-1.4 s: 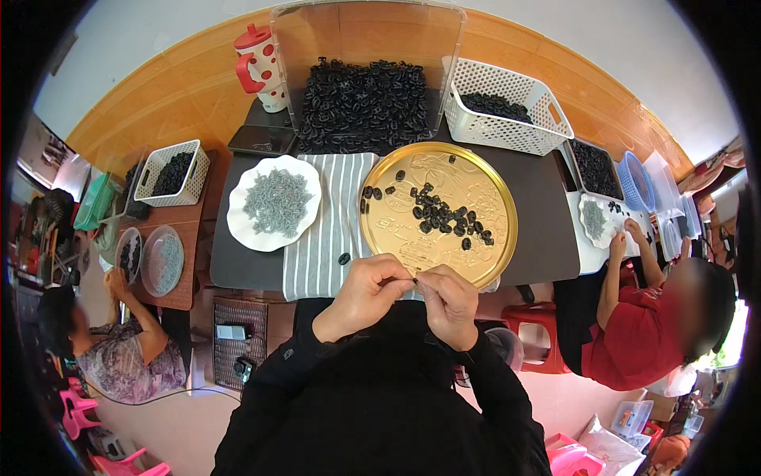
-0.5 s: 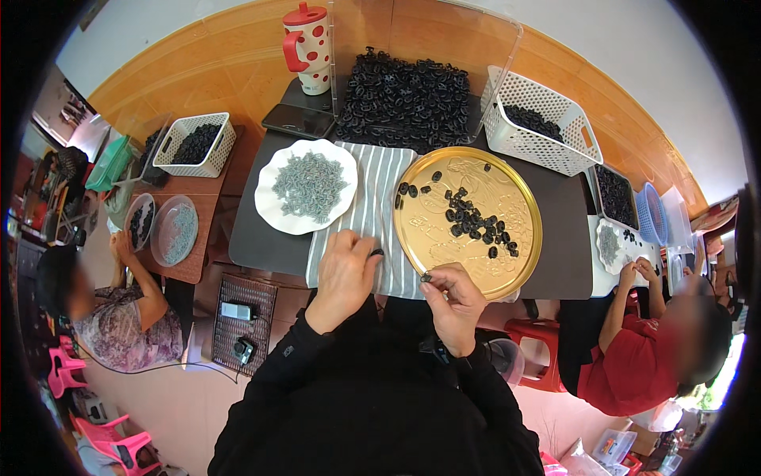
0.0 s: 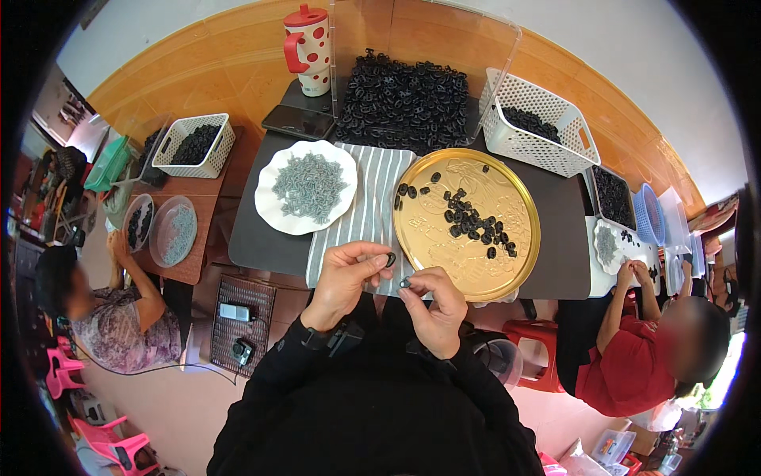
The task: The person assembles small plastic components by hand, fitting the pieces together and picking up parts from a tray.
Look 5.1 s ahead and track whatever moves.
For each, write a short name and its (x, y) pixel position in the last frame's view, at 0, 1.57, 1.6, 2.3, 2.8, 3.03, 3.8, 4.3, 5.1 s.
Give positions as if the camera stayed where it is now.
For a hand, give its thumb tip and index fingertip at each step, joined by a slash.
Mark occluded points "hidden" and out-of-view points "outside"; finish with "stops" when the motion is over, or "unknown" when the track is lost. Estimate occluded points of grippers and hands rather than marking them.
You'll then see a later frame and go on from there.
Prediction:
black oval plastic shell: (390, 258) (407, 276) (407, 276) (410, 280) (408, 279) stops
left hand: (383, 259)/(389, 248) (397, 284)/(404, 270) (397, 284)/(404, 271) (404, 292)/(411, 268) (402, 289)/(409, 268) stops

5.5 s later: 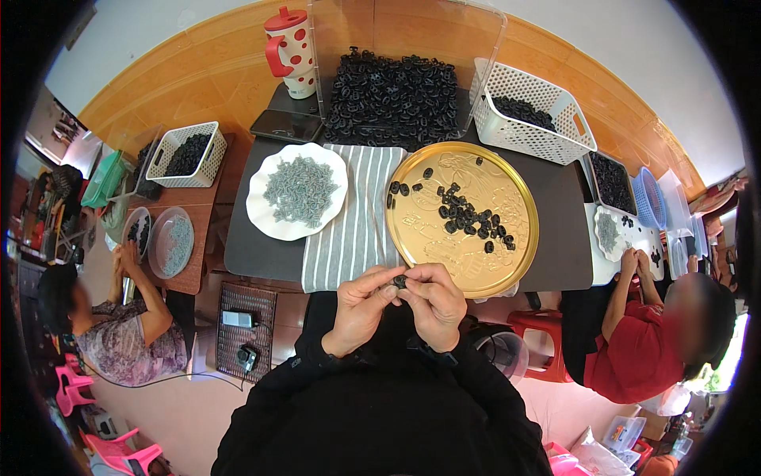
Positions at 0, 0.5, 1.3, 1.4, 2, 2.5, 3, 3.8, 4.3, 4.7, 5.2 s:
small black plastic insert: (455, 187) (455, 187) (455, 187) (455, 187) (455, 187) (449, 194) (457, 220) (473, 274) (461, 284) (470, 286) (436, 272)
left hand: (395, 291)/(403, 268) (396, 292)/(404, 271) (395, 293)/(403, 273) (387, 294)/(394, 275) (389, 301)/(398, 286) (381, 296)/(388, 282) (391, 261)/(395, 249) (404, 194)/(404, 191) (407, 201)/(407, 199) (411, 206)/(411, 203) (411, 273)/(415, 259)
right hand: (403, 287)/(410, 284) (405, 287)/(411, 285) (566, 124)/(564, 115) (517, 156)/(514, 146) (450, 222)/(443, 218) (453, 199)/(453, 196) (436, 212)/(441, 207) (470, 279)/(466, 268) (459, 286)/(456, 277) (466, 286)/(467, 275) (439, 274)/(440, 269)

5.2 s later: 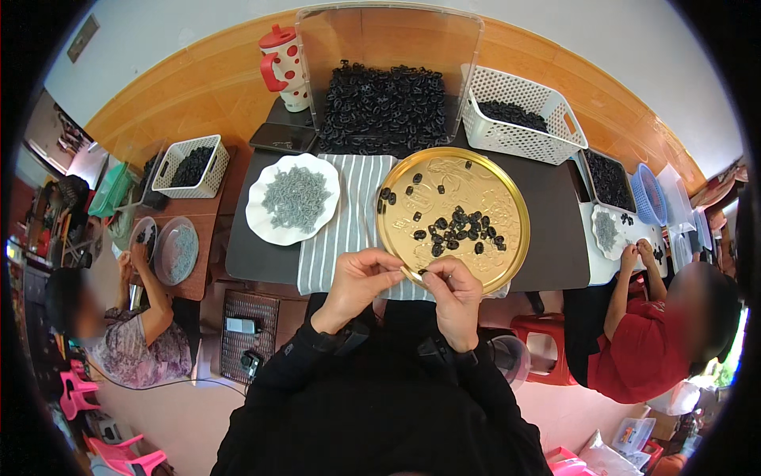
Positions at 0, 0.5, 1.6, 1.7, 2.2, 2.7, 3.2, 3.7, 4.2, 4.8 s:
small black plastic insert: (422, 273) (400, 274) (408, 273) (409, 271) (410, 276) (403, 288) (411, 277) (423, 281) (446, 276) (413, 279)
left hand: (400, 275)/(403, 262) (393, 286)/(399, 265) (403, 288)/(408, 272) (403, 287)/(408, 274) (404, 284)/(405, 281) (397, 295)/(395, 295) (408, 287)/(408, 283) (410, 278)/(410, 278) (410, 243)/(415, 239) (349, 258)/(357, 248)
right hand: (427, 275)/(428, 270) (408, 276)/(408, 274) (416, 277)/(413, 267) (417, 276)/(414, 266) (418, 279)/(417, 276) (414, 292)/(412, 287) (416, 280)/(414, 280) (428, 282)/(429, 271) (452, 275)/(451, 267) (421, 281)/(421, 272)

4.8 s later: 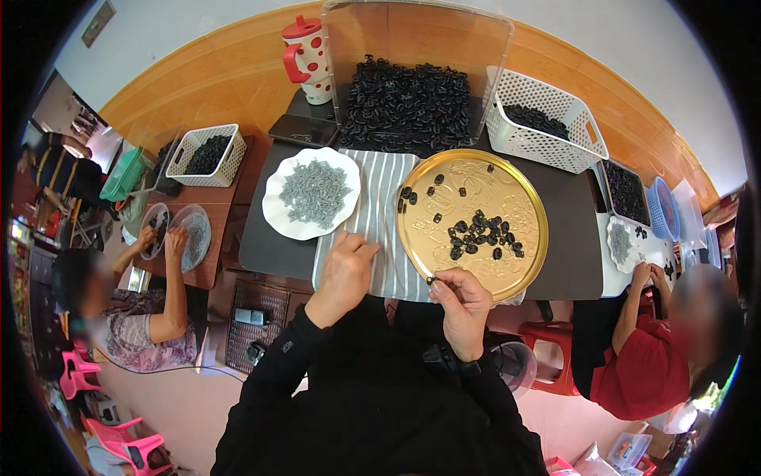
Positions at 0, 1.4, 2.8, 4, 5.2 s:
small black plastic insert: (430, 281) (405, 284) (408, 286) hidden hidden
black oval plastic shell: hidden (409, 272) (409, 279) (407, 288) hidden
left hand: (366, 255)/(375, 246) (396, 274)/(404, 263) (400, 282)/(406, 273) (403, 297)/(410, 280) (388, 294)/(395, 277)
right hand: (439, 283)/(439, 274) (410, 289)/(411, 283) (412, 290)/(415, 268) (412, 294)/(414, 284) (526, 155)/(523, 144)

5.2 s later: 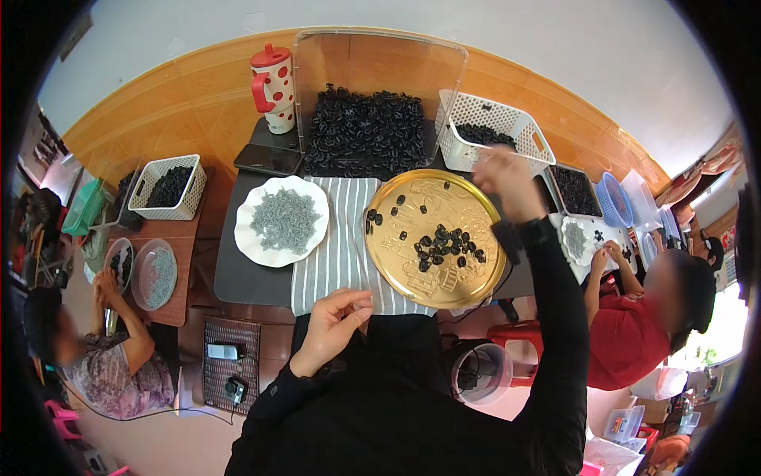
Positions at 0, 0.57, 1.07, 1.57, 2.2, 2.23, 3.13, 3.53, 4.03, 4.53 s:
small black plastic insert: (423, 209) (424, 209) (426, 252) (434, 263) (443, 277) (444, 276) (416, 277) (413, 281) (423, 275) (411, 274)
left hand: (368, 310)/(373, 294) (365, 306)/(370, 294) (408, 288)/(407, 288) (403, 286)/(404, 284) (400, 271)/(404, 266) (401, 271)/(404, 266) (406, 289)/(406, 277) (407, 291)/(406, 278) (416, 295)/(417, 268) (405, 281)/(407, 277)
right hand: (483, 170)/(479, 160) (429, 216)/(428, 212) (432, 253)/(434, 249) (454, 279)/(452, 271) (445, 280)/(442, 272) (445, 280)/(442, 271) (421, 284)/(421, 275) (420, 285)/(420, 277) (424, 284)/(425, 275) (413, 289)/(413, 282)

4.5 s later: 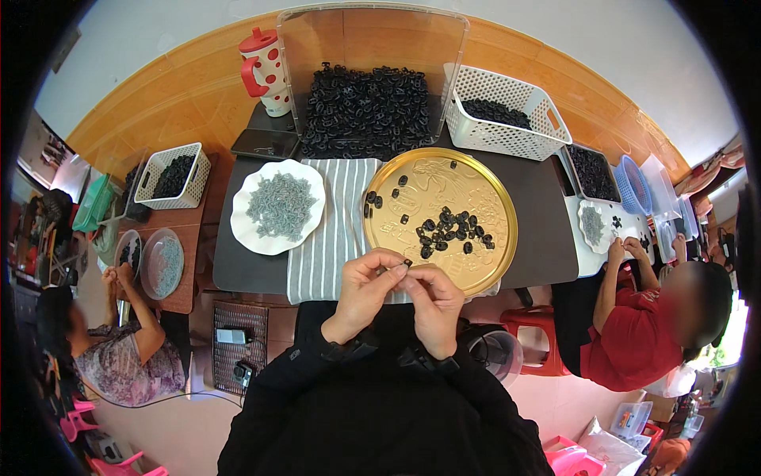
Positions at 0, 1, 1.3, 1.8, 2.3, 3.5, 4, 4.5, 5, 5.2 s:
small black plastic insert: (407, 263) (396, 271) (395, 271) (392, 274) (388, 276) hidden hidden hidden hidden hidden
black oval plastic shell: (426, 252) hidden hidden hidden (412, 256) (398, 281) (397, 281) (399, 284) (401, 289) (402, 291)
left hand: (403, 269)/(404, 265) (391, 277)/(391, 273) (390, 276)/(389, 273) (385, 277)/(385, 274) (385, 282)/(388, 264) (394, 290)/(398, 276) (394, 290)/(397, 276) (394, 291)/(399, 277) (395, 294)/(399, 280) (396, 295)/(399, 284)
right hand: (411, 278)/(411, 271) (429, 245)/(429, 238) (426, 247)/(428, 242) (419, 254)/(431, 251) (416, 256)/(411, 252) (407, 277)/(403, 276) (404, 283)/(401, 279) (404, 295)/(400, 277) (403, 297)/(405, 280) (404, 299)/(407, 282)

